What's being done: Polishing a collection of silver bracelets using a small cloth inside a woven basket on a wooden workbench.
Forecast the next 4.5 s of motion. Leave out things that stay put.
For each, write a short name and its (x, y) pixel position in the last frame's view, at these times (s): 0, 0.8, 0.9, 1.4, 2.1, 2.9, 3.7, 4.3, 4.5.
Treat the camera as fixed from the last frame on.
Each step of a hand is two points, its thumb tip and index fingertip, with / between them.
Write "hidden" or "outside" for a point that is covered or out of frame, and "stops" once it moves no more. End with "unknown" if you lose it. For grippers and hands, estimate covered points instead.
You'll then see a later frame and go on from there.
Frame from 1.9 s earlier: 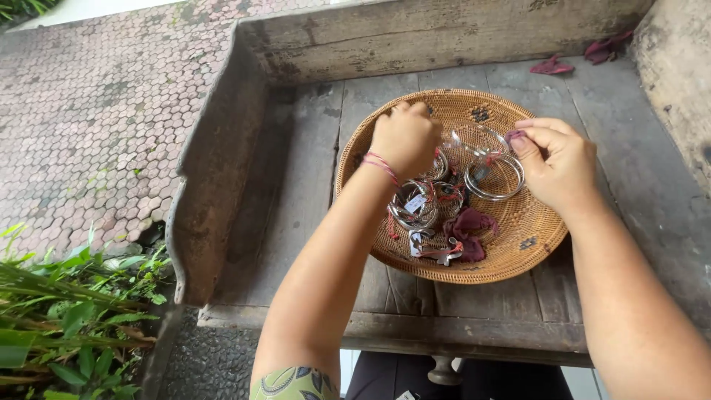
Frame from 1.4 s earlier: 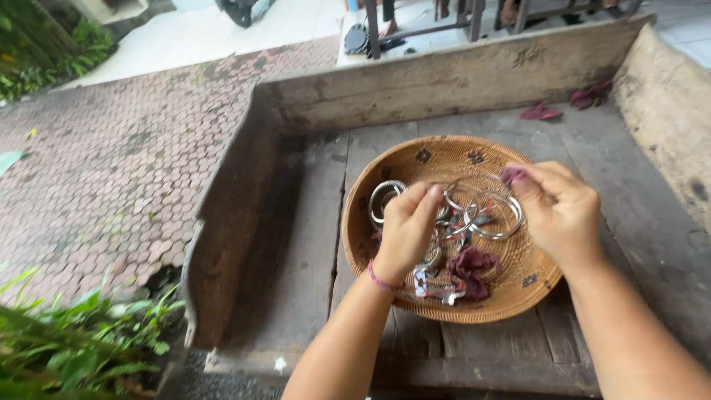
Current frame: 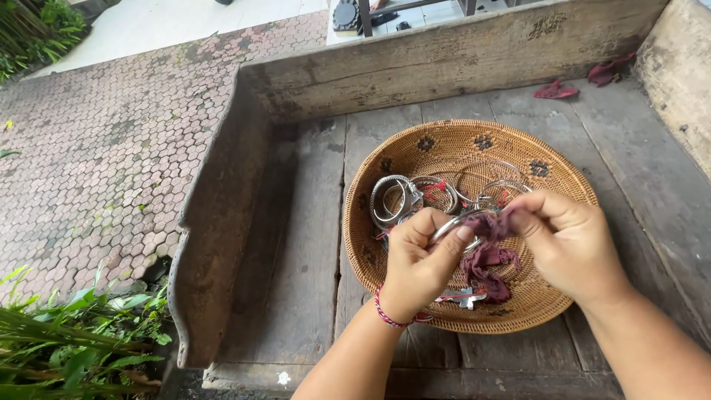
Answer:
smooth silver bangle: (464, 224) (471, 234) (474, 242) (473, 238) (464, 245) (460, 243) (453, 246) stops
small maroon polishing cloth: (492, 224) (480, 222) (492, 224) (479, 249) (484, 250) (487, 241) (478, 255) (484, 267) (474, 247)
left hand: (469, 230)/(448, 248) (465, 239)/(470, 248) (458, 233)/(467, 249) (461, 231)/(463, 246) (445, 232)/(454, 214) (426, 212)/(433, 211) (430, 209)/(414, 253) (428, 209)/(426, 256) (472, 244)/(442, 269)
right hand: (509, 216)/(504, 214) (483, 236)/(488, 217) (498, 235)/(497, 225) (478, 260)/(480, 235) (484, 254)/(479, 249) (493, 244)/(490, 241) (488, 262)/(486, 254) (492, 267)/(484, 264) (476, 274)/(471, 280)

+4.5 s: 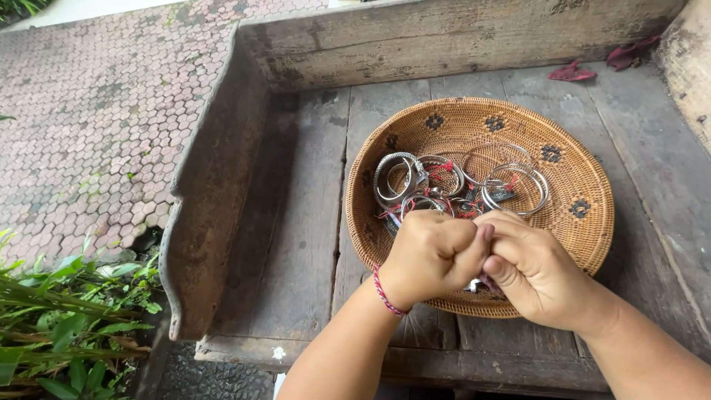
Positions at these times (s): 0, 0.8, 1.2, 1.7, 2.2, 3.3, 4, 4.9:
smooth silver bangle: (464, 239) (459, 234) (457, 231) (481, 238) (463, 235) (481, 221) (474, 236) (463, 243)
small maroon polishing cloth: (489, 236) (479, 259) (507, 260) (499, 247) (505, 252) (527, 234) (511, 239) (488, 254)
left hand: (487, 232)/(452, 258) (476, 216)/(444, 247) (435, 186)/(415, 226) (469, 214)/(440, 249) (430, 196)/(413, 233) (438, 191)/(455, 209) (473, 240)/(485, 234) (441, 237)/(435, 251)
right hand: (491, 264)/(482, 270) (482, 248)/(482, 260) (513, 257)/(492, 265) (514, 246)/(501, 245) (516, 255)/(491, 258) (538, 235)/(521, 231) (523, 245)/(509, 234) (499, 256)/(486, 248)

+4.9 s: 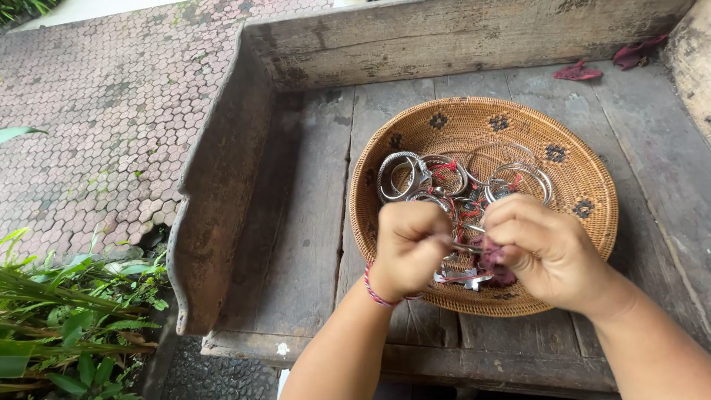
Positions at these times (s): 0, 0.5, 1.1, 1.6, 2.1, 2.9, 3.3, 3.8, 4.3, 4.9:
smooth silver bangle: (468, 243) (464, 239) (470, 236) (471, 219) (469, 223) (465, 231) (467, 223) (470, 213) (460, 232) (468, 235)
small maroon polishing cloth: (492, 254) (493, 251) (491, 248) (511, 234) (500, 245) (499, 250) (487, 252) (508, 235) (480, 261) (486, 260)
left hand: (446, 237)/(440, 251) (436, 232)/(427, 243) (451, 225)/(433, 244) (440, 190)/(434, 220) (491, 226)/(460, 267) (438, 193)/(416, 229) (475, 223)/(435, 255) (438, 180)/(452, 203) (440, 191)/(411, 225) (454, 198)/(423, 233)
right hand: (503, 256)/(490, 248) (506, 250)/(488, 247) (504, 249)/(487, 243) (520, 235)/(496, 242) (507, 250)/(500, 245) (511, 251)/(485, 249) (498, 253)/(490, 260) (525, 237)/(503, 243) (493, 268)/(477, 265) (505, 259)/(481, 260)

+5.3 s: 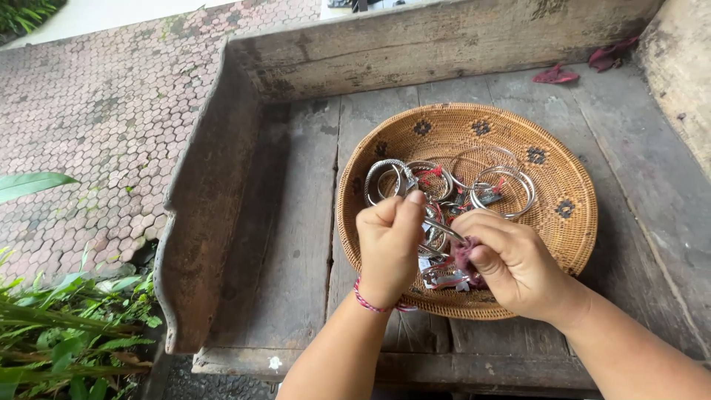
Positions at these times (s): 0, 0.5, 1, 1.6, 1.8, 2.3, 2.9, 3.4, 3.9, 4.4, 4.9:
smooth silver bangle: (443, 234) hidden hidden (439, 233) (440, 232) (445, 231) (446, 229) (446, 227) (458, 245) (462, 242) (459, 240)
small maroon polishing cloth: (465, 254) (466, 257) (475, 239) (460, 244) (477, 237) (468, 240) (475, 235) (484, 244) (481, 252) (486, 243) (475, 245)
left hand: (418, 195)/(418, 241) (456, 220)/(437, 256) (455, 213)/(440, 256) (408, 196)/(406, 243) (458, 215)/(448, 260) (419, 196)/(413, 242) (458, 216)/(449, 262) (415, 185)/(435, 212) (441, 221)/(427, 271) (437, 216)/(426, 266) (466, 228)/(440, 267)
right hand: (471, 247)/(465, 267) (473, 248)/(471, 264) (477, 237)/(472, 253) (463, 240)/(461, 247) (477, 236)/(470, 249) (470, 233)/(472, 243) (476, 232)/(468, 247) (491, 242)/(479, 257) (480, 245)/(475, 254) (487, 239)/(484, 253) (478, 256)/(465, 248)

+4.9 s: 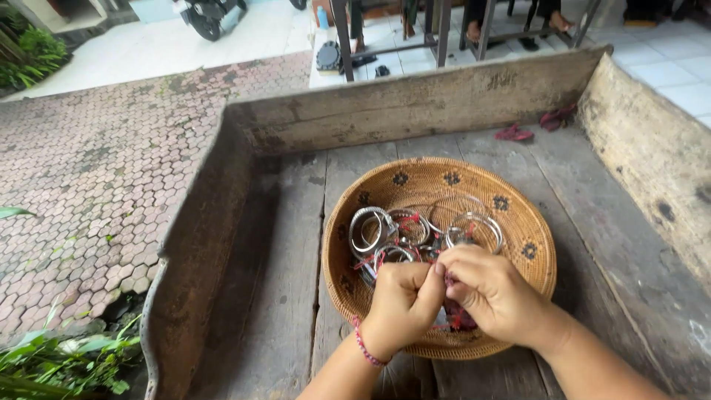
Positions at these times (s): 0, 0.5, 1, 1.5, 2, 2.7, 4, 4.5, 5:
smooth silver bangle: (436, 279) (434, 277) (438, 279) (435, 279) (431, 279) (431, 268) (418, 278) (417, 277) (431, 281)
small maroon polishing cloth: (449, 283) (451, 287) (455, 278) (448, 284) (455, 280) (459, 271) (444, 285) (443, 288) (452, 283)
left hand: (442, 268)/(421, 306) (424, 261)/(403, 303) (426, 261)/(405, 302) (438, 269)/(410, 304) (414, 256)/(387, 294) (403, 241)/(412, 269) (395, 247)/(381, 285) (393, 248)/(374, 283) (413, 256)/(401, 294)
right hand: (451, 293)/(442, 287) (460, 289)/(441, 280) (464, 279)/(447, 279) (452, 296)/(437, 283) (460, 281)/(448, 276) (463, 271)/(453, 272) (444, 289)/(440, 278) (444, 291)/(439, 280) (451, 286)/(446, 280)

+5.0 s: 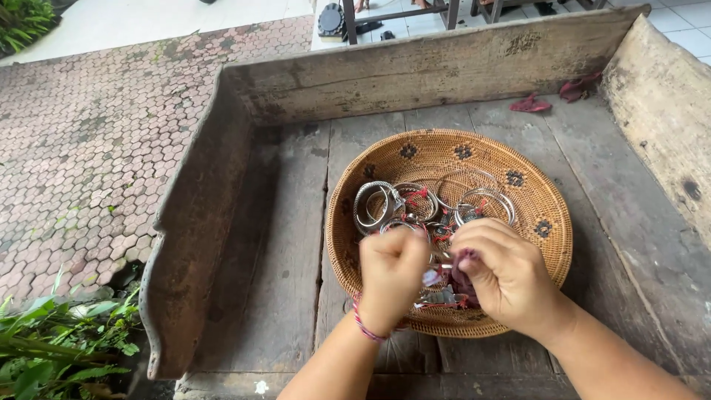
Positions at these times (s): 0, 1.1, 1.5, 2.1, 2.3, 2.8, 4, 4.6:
smooth silver bangle: (441, 259) (469, 217) (457, 235) (439, 259) hidden hidden (434, 261) (434, 245)
small maroon polishing cloth: (464, 261) (510, 223) (507, 232) (455, 264) (455, 265) (454, 264) (450, 264) (469, 251)
left hand: (422, 232)/(409, 271) (486, 264)/(478, 225) (432, 234)/(417, 263) (418, 234)/(400, 263) (430, 238)/(412, 265) (435, 238)/(413, 268) (419, 230)/(396, 262) (407, 215)/(410, 242)
right hand: (464, 265)/(457, 258) (511, 213)/(493, 226) (508, 229)/(482, 222) (451, 274)/(452, 271) (457, 275)/(442, 264) (450, 275)/(441, 265) (452, 274)/(439, 267) (469, 253)/(455, 255)

